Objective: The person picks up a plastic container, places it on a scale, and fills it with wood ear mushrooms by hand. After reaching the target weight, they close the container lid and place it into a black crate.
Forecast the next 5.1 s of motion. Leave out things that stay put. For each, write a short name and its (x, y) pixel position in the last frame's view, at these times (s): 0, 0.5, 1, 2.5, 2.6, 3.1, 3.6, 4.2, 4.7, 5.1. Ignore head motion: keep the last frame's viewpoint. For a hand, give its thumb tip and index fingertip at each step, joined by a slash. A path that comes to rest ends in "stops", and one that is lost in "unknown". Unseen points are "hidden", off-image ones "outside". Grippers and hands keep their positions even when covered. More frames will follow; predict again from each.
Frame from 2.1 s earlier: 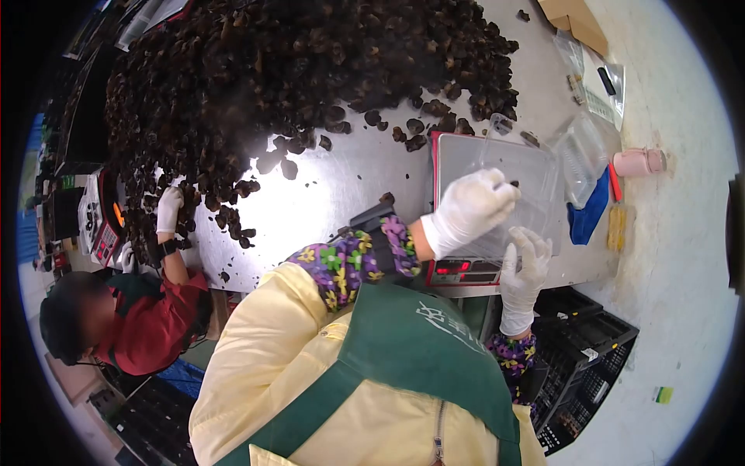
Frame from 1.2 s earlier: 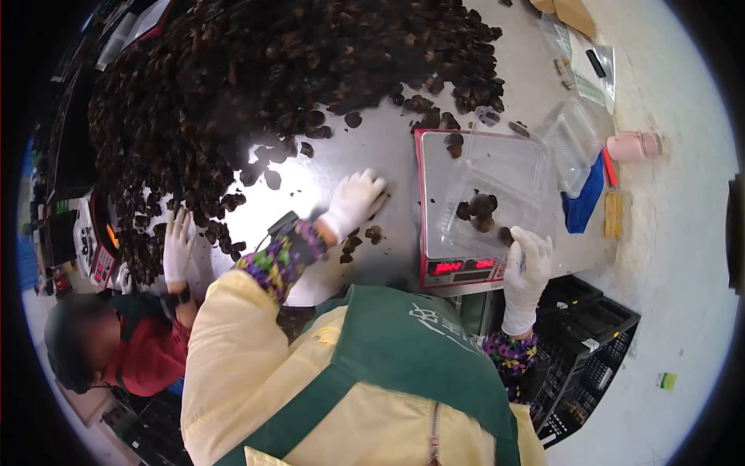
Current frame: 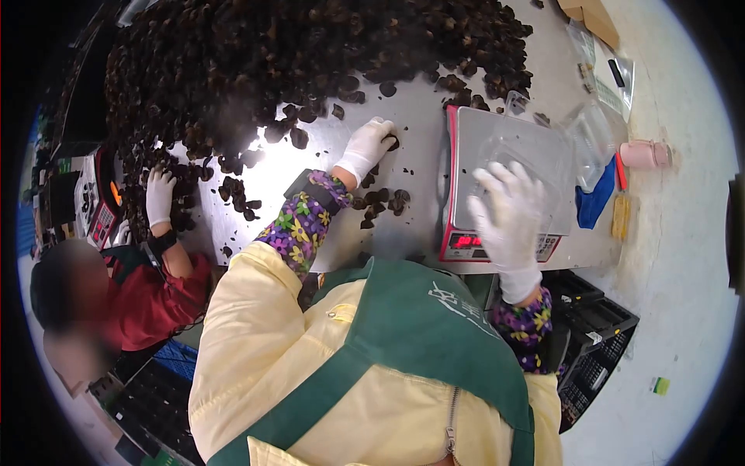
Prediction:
dark wood ear mushroom piece: (392, 142) (521, 206) stops
left hand: (392, 142)/(395, 130) (524, 213)/(530, 200) (371, 183)/(370, 178) (361, 246)/(365, 235) (366, 240)/(367, 229) (471, 223)/(476, 175) (395, 212)/(375, 165) (358, 122)/(350, 97) (373, 177)/(373, 160) (332, 107)/(329, 95)
right hand: (472, 201)/(482, 172) (519, 236)/(534, 217) (543, 236)/(551, 216) (523, 241)/(526, 221) (523, 240)/(526, 220) unknown

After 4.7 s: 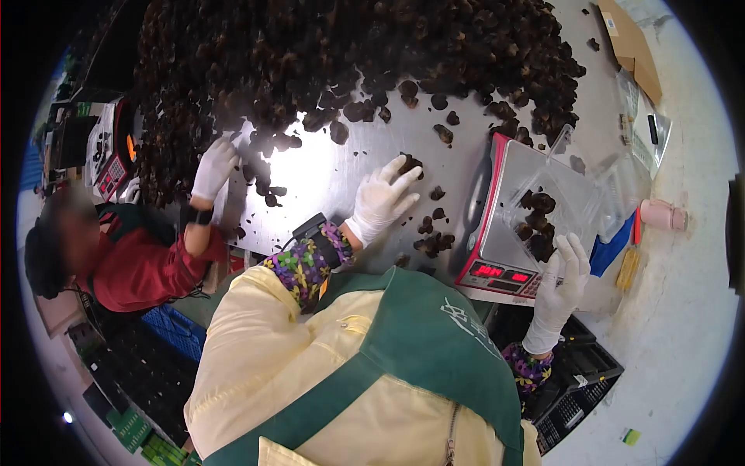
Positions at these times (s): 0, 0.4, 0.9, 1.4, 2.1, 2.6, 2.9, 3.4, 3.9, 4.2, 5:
handful of wood ear mushrooms: hidden hidden (378, 147) (369, 146) (379, 169) (565, 226) (536, 211) (536, 211) hidden hidden hidden
left hand: (410, 190)/(415, 173) (380, 108)/(379, 95) (409, 176)/(412, 162) (382, 168)/(366, 140) (370, 148)/(391, 149) (572, 241)/(582, 223) (522, 210)/(533, 202) (452, 153)/(453, 139) (490, 68)/(502, 37) (443, 114)/(452, 101) (361, 137)/(356, 131)

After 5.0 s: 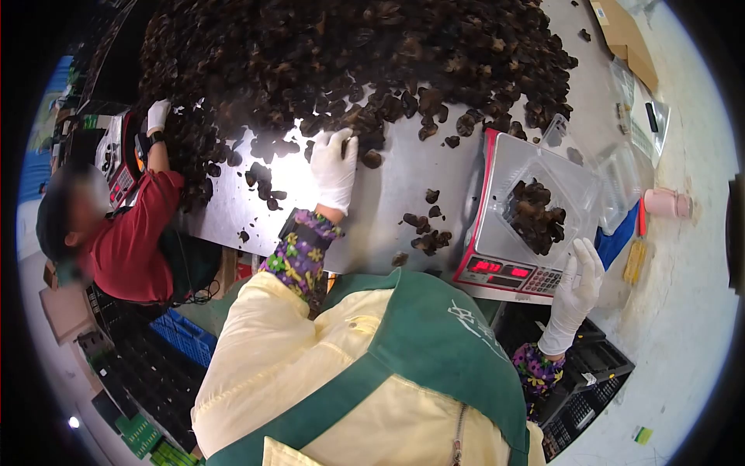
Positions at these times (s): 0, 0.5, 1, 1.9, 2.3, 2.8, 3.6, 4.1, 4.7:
brown wood ear mushroom clump: hidden hidden hidden (340, 169) (340, 169) (377, 165) (539, 220) (528, 211) hidden
left hand: (353, 139)/(349, 133) (352, 122)/(344, 115) (369, 151)/(363, 147) (424, 214)/(417, 202) (401, 196)/(401, 189) (377, 151)/(382, 157) (550, 230)/(564, 208) (454, 230)/(459, 214) (421, 189)/(438, 184)
right hand: (573, 258)/(578, 242) (571, 252)/(575, 237) (565, 255)/(570, 238) (558, 266)/(560, 249) (558, 272)/(562, 256) (557, 272)/(562, 255) (555, 262)/(576, 244) (568, 269)/(577, 255) (568, 270)/(574, 255)

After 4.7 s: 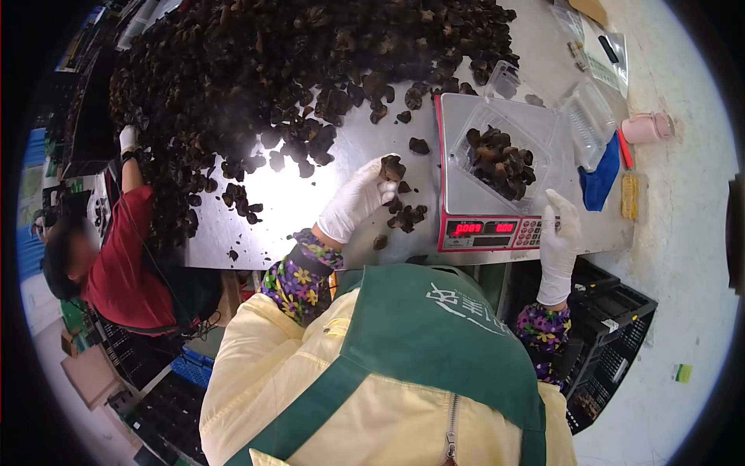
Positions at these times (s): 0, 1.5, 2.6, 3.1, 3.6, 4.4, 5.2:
handful of wood ear mushrooms: hidden (354, 107) (492, 134) (505, 154) hidden hidden hidden
handful of wood ear mushrooms: hidden hidden hidden hidden hidden (337, 149) (322, 157)
left hand: (376, 166)/(393, 157) (356, 111)/(356, 105) (494, 130)/(500, 121) (485, 133)/(489, 122) (454, 153)/(458, 142) (341, 154)/(332, 152) (330, 156)/(327, 153)
right hand: (549, 210)/(552, 193) (551, 198)/(552, 180) (551, 212)/(557, 195) (548, 203)/(554, 186) (550, 202)/(554, 183) (514, 184)/(512, 162) unknown

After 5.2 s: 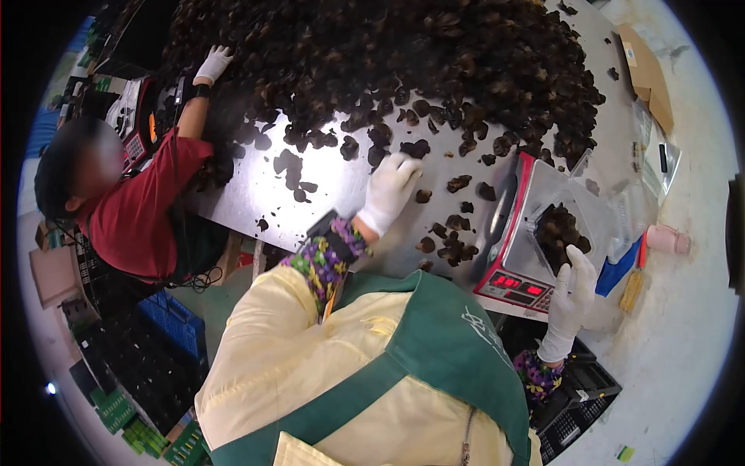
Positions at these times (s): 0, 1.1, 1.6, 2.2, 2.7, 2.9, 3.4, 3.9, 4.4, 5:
handful of wood ear mushrooms: (405, 167) (336, 146) (478, 177) (558, 220) (558, 220) hidden hidden hidden hidden hidden
small dark wood ear mushroom piece: hidden hidden hidden (550, 283) (542, 270) (522, 272) (570, 221) hidden hidden hidden
left hand: (419, 172)/(418, 168) (348, 139)/(343, 137) (508, 186)/(505, 180) (565, 245)/(591, 207) (517, 275)/(534, 269) (500, 272)/(520, 268) (560, 219)/(570, 212) (555, 219)/(576, 214) (562, 236)/(579, 216) (434, 179)/(436, 171)

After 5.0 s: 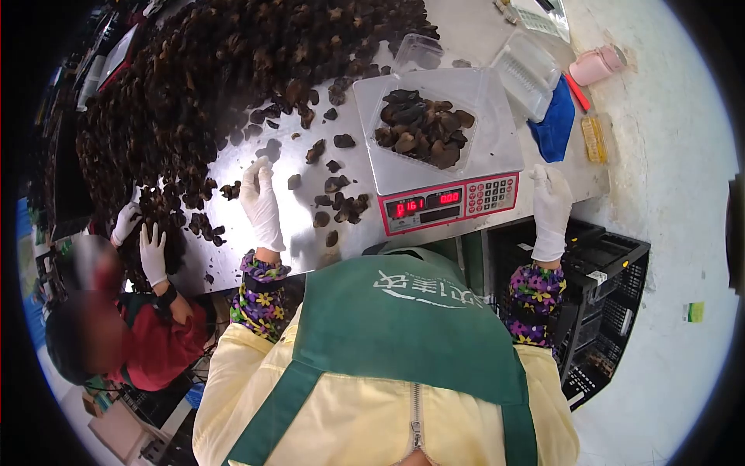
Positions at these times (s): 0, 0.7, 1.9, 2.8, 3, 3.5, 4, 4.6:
curled wood ear mushroom piece: (270, 150) (270, 150) (269, 152) (265, 174) (282, 188) (270, 198) stops
left hand: (264, 168)/(267, 159) (237, 191)/(234, 187) (262, 166)/(253, 154) (259, 174)/(259, 157) (286, 187)/(291, 176) (261, 154)/(263, 148) (300, 183)/(296, 176) (321, 199)/(316, 198)
right hand: (538, 169)/(536, 170) (528, 157)/(523, 154) (496, 152)/(493, 146) (510, 160)/(507, 153) (515, 162)/(512, 154) (515, 164)/(510, 155) (491, 148)/(486, 139) (500, 157)/(498, 148)

